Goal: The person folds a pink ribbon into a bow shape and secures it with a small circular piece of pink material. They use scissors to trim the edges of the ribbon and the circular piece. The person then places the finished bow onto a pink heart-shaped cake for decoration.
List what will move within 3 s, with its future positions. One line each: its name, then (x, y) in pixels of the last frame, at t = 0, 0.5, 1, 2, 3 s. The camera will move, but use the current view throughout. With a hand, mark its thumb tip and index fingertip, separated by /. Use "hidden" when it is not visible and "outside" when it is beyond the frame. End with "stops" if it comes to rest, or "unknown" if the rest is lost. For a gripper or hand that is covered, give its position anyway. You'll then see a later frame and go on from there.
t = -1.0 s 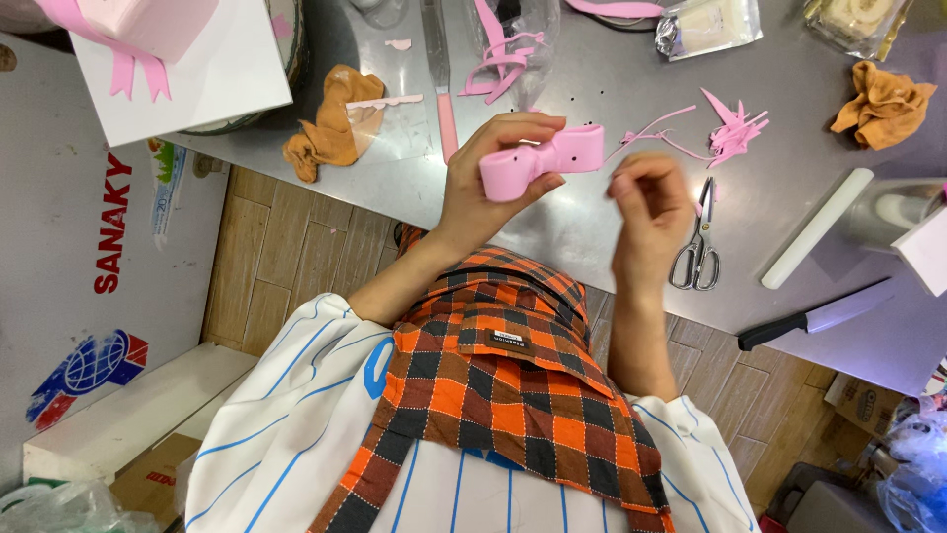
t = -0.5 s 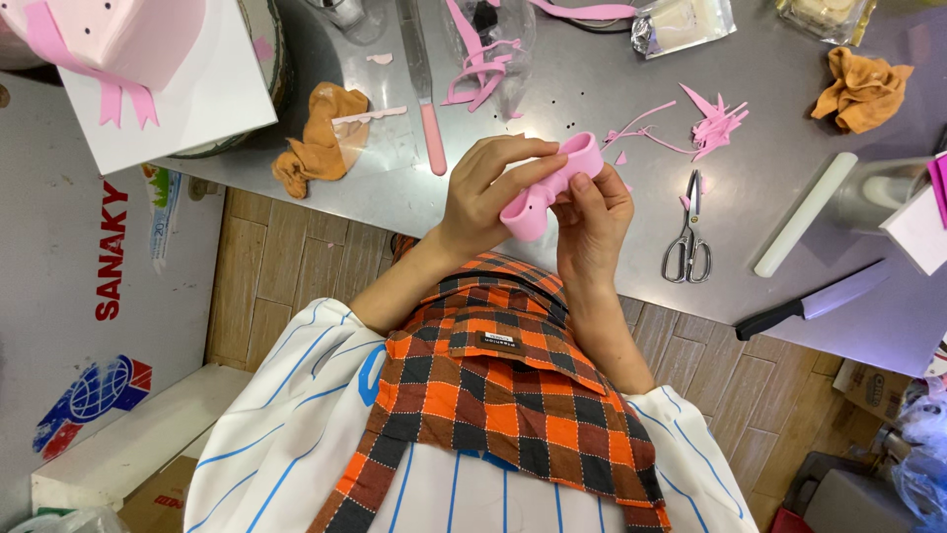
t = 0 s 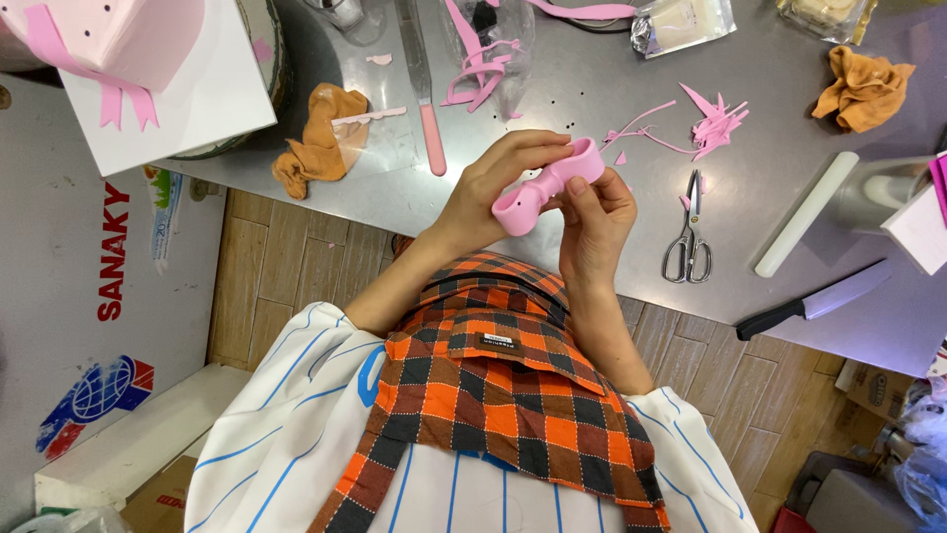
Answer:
pink fondant bow: (549, 184) (578, 195) (548, 189) (433, 163) (499, 211)
left hand: (557, 203)/(563, 147) (520, 238)/(570, 171) (535, 227)/(545, 161) (464, 198)/(442, 128) (505, 229)/(502, 197)
right hand: (578, 182)/(576, 170) (602, 186)/(600, 185) (640, 176)/(626, 166) (550, 111)/(560, 107) (602, 224)/(618, 200)

